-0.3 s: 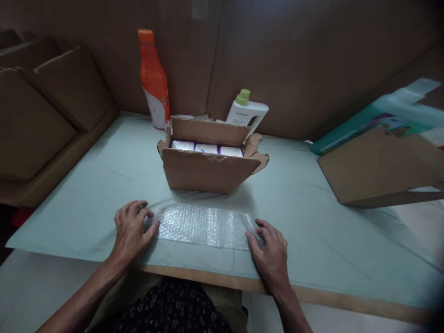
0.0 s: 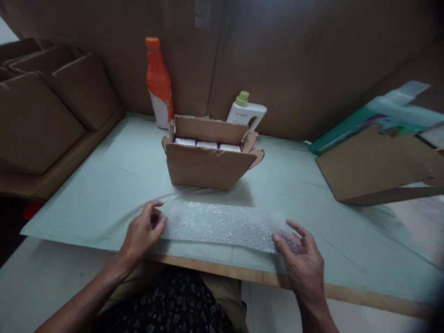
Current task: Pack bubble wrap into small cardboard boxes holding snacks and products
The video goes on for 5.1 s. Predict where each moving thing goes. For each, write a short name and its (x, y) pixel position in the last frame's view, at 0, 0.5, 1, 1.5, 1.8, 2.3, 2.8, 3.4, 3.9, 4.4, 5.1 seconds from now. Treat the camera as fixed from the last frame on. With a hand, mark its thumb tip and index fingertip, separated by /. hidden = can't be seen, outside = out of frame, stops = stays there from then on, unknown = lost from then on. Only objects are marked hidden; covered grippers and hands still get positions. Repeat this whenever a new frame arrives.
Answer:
bubble wrap strip: (222, 226) (201, 225) (201, 223) (201, 226) (206, 223) (205, 224) (192, 240) (199, 204) (220, 119) (213, 140) (215, 141)
left hand: (163, 216)/(163, 205) (197, 223)/(199, 214) (179, 221)/(181, 205) (206, 252)/(206, 218) (203, 249)/(204, 219) (193, 235)/(203, 221) (179, 237)/(177, 235) (175, 184)/(170, 168) (185, 118)/(193, 126) (189, 135)/(197, 143) (198, 132)/(201, 137)
right hand: (273, 232)/(283, 221) (209, 236)/(216, 208) (215, 229)/(211, 222) (206, 236)/(208, 213) (226, 234)/(225, 216) (218, 223)/(228, 209) (214, 245)/(212, 251) (241, 209)/(228, 211) (253, 126)/(244, 130) (235, 138)/(232, 143) (238, 147)/(230, 149)

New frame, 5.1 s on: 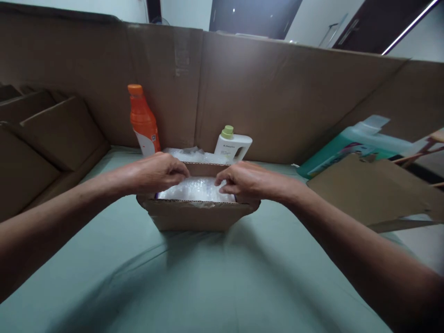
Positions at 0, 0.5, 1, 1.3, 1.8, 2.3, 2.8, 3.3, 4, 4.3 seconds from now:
bubble wrap strip: (197, 191) (156, 198) (156, 198) (156, 198) (156, 198) (156, 198) (156, 198) hidden hidden hidden
small cardboard box with white and purple packs: (197, 204) (197, 204) (157, 201) (167, 204) (171, 220) (230, 231) outside outside outside outside
left hand: (179, 178)/(184, 182) (124, 185)/(127, 172) (139, 225)/(129, 212) (142, 229)/(133, 211) (135, 246)/(129, 234) (200, 245)/(196, 229) (386, 278)/(382, 252) (421, 300)/(393, 260) (280, 293)/(287, 284) (233, 290)/(233, 274)
right hand: (225, 190)/(216, 191) (275, 188)/(269, 185) (193, 226)/(198, 209) (199, 232)/(204, 215) unknown

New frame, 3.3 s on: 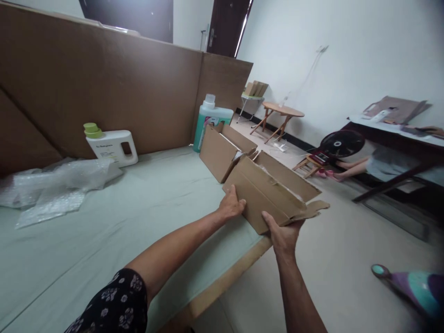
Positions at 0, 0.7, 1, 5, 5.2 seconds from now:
small cardboard box with white and purple packs: (273, 194) (263, 193) (258, 190) (225, 192) (225, 192)
bubble wrap strip: hidden hidden hidden (91, 168) (102, 169)
left hand: (245, 201)/(237, 185) (153, 258)/(164, 245) (97, 291)/(111, 272) unknown
right hand: (262, 210)/(291, 204) (260, 216)/(286, 204) (255, 212)/(281, 200) (88, 164)/(106, 160) (98, 166)/(108, 163)

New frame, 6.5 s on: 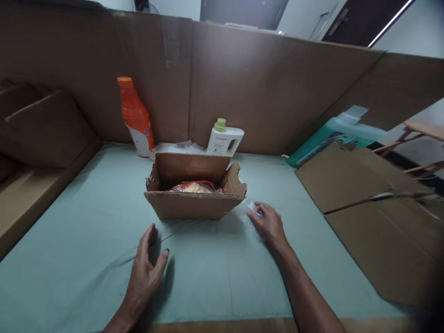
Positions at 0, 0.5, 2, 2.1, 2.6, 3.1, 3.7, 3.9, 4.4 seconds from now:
small cardboard box with snack bags: (193, 191) (193, 191) (193, 191) (193, 191) (193, 169) stops
bubble wrap strip: (251, 211) (220, 291) (196, 260) (194, 258) (194, 258) (189, 264) (209, 307) (201, 305) (184, 275)
left hand: (164, 246)/(153, 226) (199, 296)/(192, 258) (135, 248)/(135, 231) (145, 237)/(138, 211) (167, 196)/(162, 176) (128, 264)/(134, 241) (160, 225)/(164, 224) (184, 216)/(192, 206) outside/(178, 311)
right hand: (250, 209)/(257, 212) (218, 328)/(205, 310) (249, 251)/(252, 238) (243, 243)/(248, 224) (213, 192)/(218, 180) (243, 260)/(242, 244) outside/(249, 295) outside/(229, 317) outside/(208, 314)

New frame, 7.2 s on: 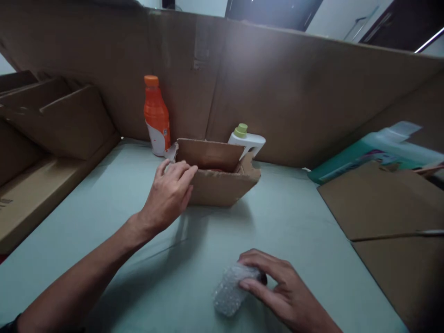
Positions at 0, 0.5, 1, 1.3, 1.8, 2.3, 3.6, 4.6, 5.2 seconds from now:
small cardboard box with snack bags: (210, 176) (207, 197) (206, 192) (203, 191) (203, 195) (168, 191) (279, 248) (345, 241) (347, 215)
bubble wrap strip: (234, 287) (251, 171) (188, 181) (186, 180) (188, 179) (188, 179) (188, 179) hidden hidden
left hand: (188, 185)/(199, 171) (167, 210)/(182, 209) (170, 209)/(182, 207) (171, 206)/(183, 201) (171, 205)/(160, 181) (146, 223)/(138, 201) (244, 255)/(236, 229) (303, 304)/(310, 261) (324, 188)/(318, 184)
right hand: (243, 276)/(239, 271) (264, 180)/(266, 167) (204, 179)/(199, 179) (205, 176)/(202, 178) (238, 218)/(242, 197) (217, 230)/(221, 209) (302, 289)/(297, 267) (329, 280)/(421, 299) (339, 248)/(413, 257)

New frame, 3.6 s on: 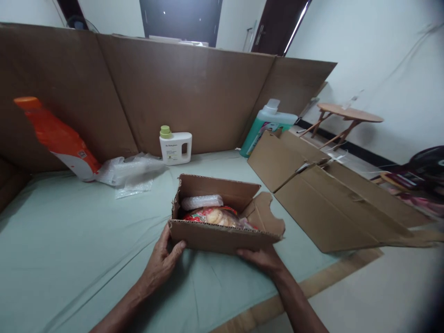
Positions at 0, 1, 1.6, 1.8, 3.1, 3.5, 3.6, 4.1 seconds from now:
small cardboard box with snack bags: (221, 220) (260, 194) (262, 174) (262, 174) (261, 163) (261, 163) (261, 163) hidden
left hand: (184, 242)/(179, 221) (242, 257)/(241, 220) (240, 159)/(238, 158) (246, 163)/(242, 155) (256, 213)/(263, 201) (167, 276)/(184, 254) (131, 310)/(151, 279) outside
right hand: (235, 246)/(234, 230) (251, 228)/(296, 214) (256, 201)/(292, 188) (257, 197)/(286, 185) (266, 194)/(270, 189) (205, 218)/(202, 215) (176, 222)/(175, 219) (133, 230)/(130, 227)

